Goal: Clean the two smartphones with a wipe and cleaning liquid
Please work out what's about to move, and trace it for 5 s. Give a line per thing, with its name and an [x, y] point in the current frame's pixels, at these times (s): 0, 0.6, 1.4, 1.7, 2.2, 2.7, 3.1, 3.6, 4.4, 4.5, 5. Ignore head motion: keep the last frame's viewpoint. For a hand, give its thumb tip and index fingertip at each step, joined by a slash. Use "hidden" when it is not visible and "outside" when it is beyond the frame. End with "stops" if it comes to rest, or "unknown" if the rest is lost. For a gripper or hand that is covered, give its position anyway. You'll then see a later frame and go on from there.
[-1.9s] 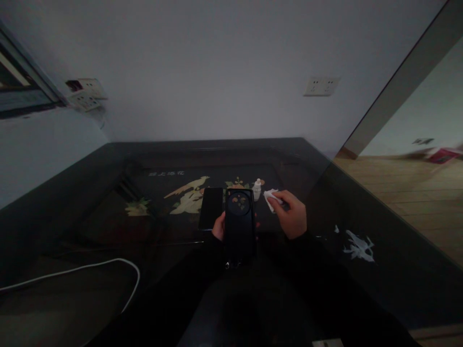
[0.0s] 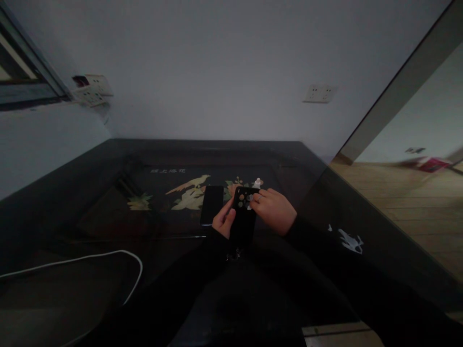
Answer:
black phone case with round camera ring: [243, 218] [239, 210] [235, 219] [238, 218] [237, 220] [234, 219] [236, 221] [233, 217] stops
white wipe: [252, 201] [269, 205] [247, 219] [268, 202] [243, 219] [238, 223] [237, 226] [238, 229] [241, 215] [244, 212] [236, 217]
left hand: [236, 209]/[235, 198] [226, 203]/[226, 193] [228, 208]/[243, 211] [227, 206]/[241, 203] [229, 210]/[237, 206] [228, 212]/[235, 202] [229, 210]/[241, 208] [220, 204]/[244, 206] stops
right hand: [253, 205]/[253, 209] [262, 206]/[260, 205] [247, 216]/[245, 216] [265, 200]/[263, 201] [248, 225]/[240, 224] [242, 237]/[236, 226] [240, 252]/[232, 228] [237, 258]/[233, 228] [238, 244]/[236, 214] [242, 239]/[239, 211] [230, 250]/[232, 215]

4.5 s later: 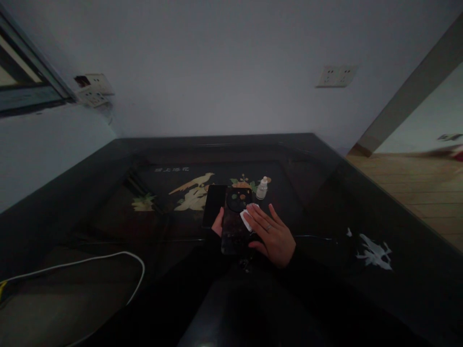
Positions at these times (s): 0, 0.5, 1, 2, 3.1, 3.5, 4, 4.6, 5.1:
black phone case with round camera ring: [237, 221] [236, 221] [238, 222] [235, 222] [236, 219] [240, 221] [242, 224] [246, 232] [251, 237]
white wipe: [249, 217] [240, 221] [235, 198] [226, 227] [246, 249] [266, 198] [258, 201] [261, 197] [253, 201]
left hand: [224, 208]/[246, 205] [223, 209]/[246, 207] [226, 210]/[235, 198] [221, 207]/[242, 205] [223, 206]/[249, 207] [223, 206]/[248, 204] [227, 208]/[245, 202] [233, 211]/[261, 218] [235, 212]/[264, 223]
right hand: [246, 247]/[244, 215] [233, 259]/[235, 219] [225, 226]/[232, 194] [227, 273]/[221, 225] [257, 259]/[240, 251] [278, 210]/[263, 195] [270, 210]/[253, 196] [272, 200]/[252, 195] [261, 198]/[245, 204]

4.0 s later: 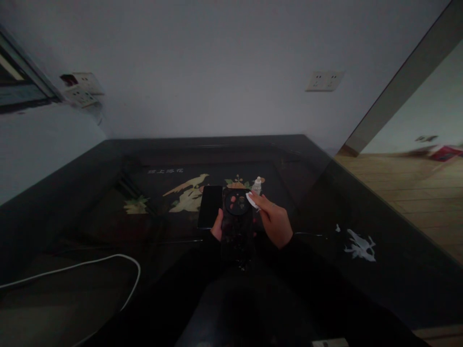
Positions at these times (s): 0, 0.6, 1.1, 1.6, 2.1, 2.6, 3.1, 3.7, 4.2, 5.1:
black phone case with round camera ring: [237, 224] [241, 231] [246, 236] [244, 236] [238, 224] [235, 222] [237, 222] [239, 224] [239, 225] [246, 238]
white wipe: [252, 200] [255, 196] [247, 200] [241, 203] [230, 250] [229, 250] [243, 252] [229, 227] [257, 218] [245, 201]
left hand: [223, 208]/[240, 202] [228, 211]/[256, 217] [230, 211]/[258, 222] [226, 211]/[253, 211] [219, 208]/[245, 205] [220, 207]/[243, 205] [221, 207]/[246, 206] [224, 209]/[243, 206] [225, 208]/[245, 205] [232, 212]/[258, 220]
right hand: [263, 208]/[248, 195] [266, 199]/[247, 195] [255, 198]/[239, 203] [247, 210]/[235, 207] [238, 259]/[223, 252] [238, 257]/[223, 252] [253, 264]/[238, 260] [240, 238]/[225, 234] [267, 225]/[249, 220] [255, 201]/[240, 202]

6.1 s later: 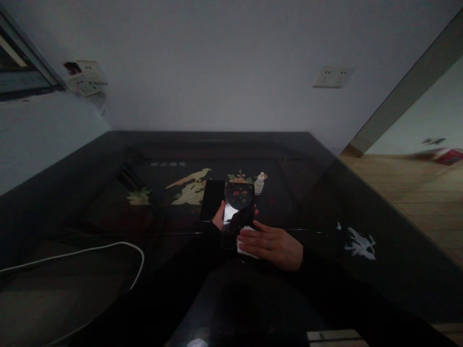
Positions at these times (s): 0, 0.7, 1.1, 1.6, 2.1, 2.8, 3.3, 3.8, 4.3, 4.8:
white wipe: [246, 242] [227, 248] [233, 250] [227, 218] [241, 192] [239, 213] [252, 188] [259, 195] [250, 219] [280, 210]
right hand: [256, 250]/[240, 246] [235, 253]/[220, 249] [242, 256]/[226, 251] [235, 228]/[220, 218] [252, 196]/[237, 185] [247, 222]/[232, 215] [265, 194]/[247, 184] [265, 198]/[251, 193] [264, 227]/[247, 216] [286, 209]/[280, 199]

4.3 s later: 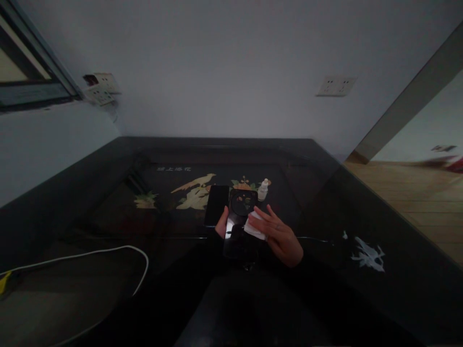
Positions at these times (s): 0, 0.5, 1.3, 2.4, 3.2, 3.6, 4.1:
black phone case with round camera ring: [241, 225] [243, 225] [248, 199] [244, 212] stops
black smartphone: [216, 206] [216, 206] [216, 206] hidden [240, 222] [244, 225] [247, 224]
white wipe: [255, 226] [284, 217] [287, 216] [288, 214] [240, 219] [236, 232] [237, 232]
left hand: [227, 206]/[249, 204] [233, 209]/[252, 209] [260, 202]/[245, 184] unknown
right hand: [269, 234]/[251, 222] [291, 216]/[285, 205] [289, 217]/[286, 212] [289, 213]/[286, 210] [246, 231]/[232, 222] [247, 235]/[233, 227] [248, 236]/[234, 228]

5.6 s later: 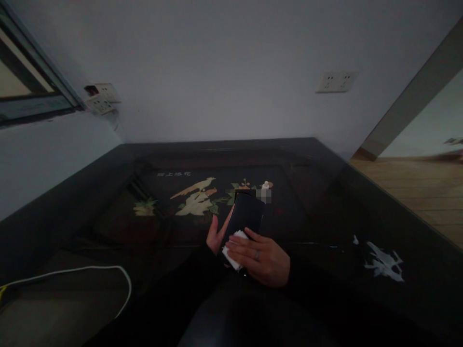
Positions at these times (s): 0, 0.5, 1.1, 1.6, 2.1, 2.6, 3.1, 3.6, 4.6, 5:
black smartphone: [242, 231] [243, 240] [242, 237] [239, 235] [245, 234] [247, 230] [245, 235] [242, 232] [235, 224] [233, 222]
white wipe: [234, 250] [255, 208] [260, 210] [254, 212] [236, 247] [234, 247] [235, 259] [244, 227] [228, 260] [254, 249]
right hand: [251, 248]/[234, 240] [265, 219]/[247, 210] [266, 232]/[250, 222] [260, 233]/[245, 224] [250, 249]/[233, 242] [247, 254]/[230, 247] [252, 263]/[232, 257] [254, 239]/[238, 232] [240, 271]/[222, 268] [265, 253]/[249, 251]

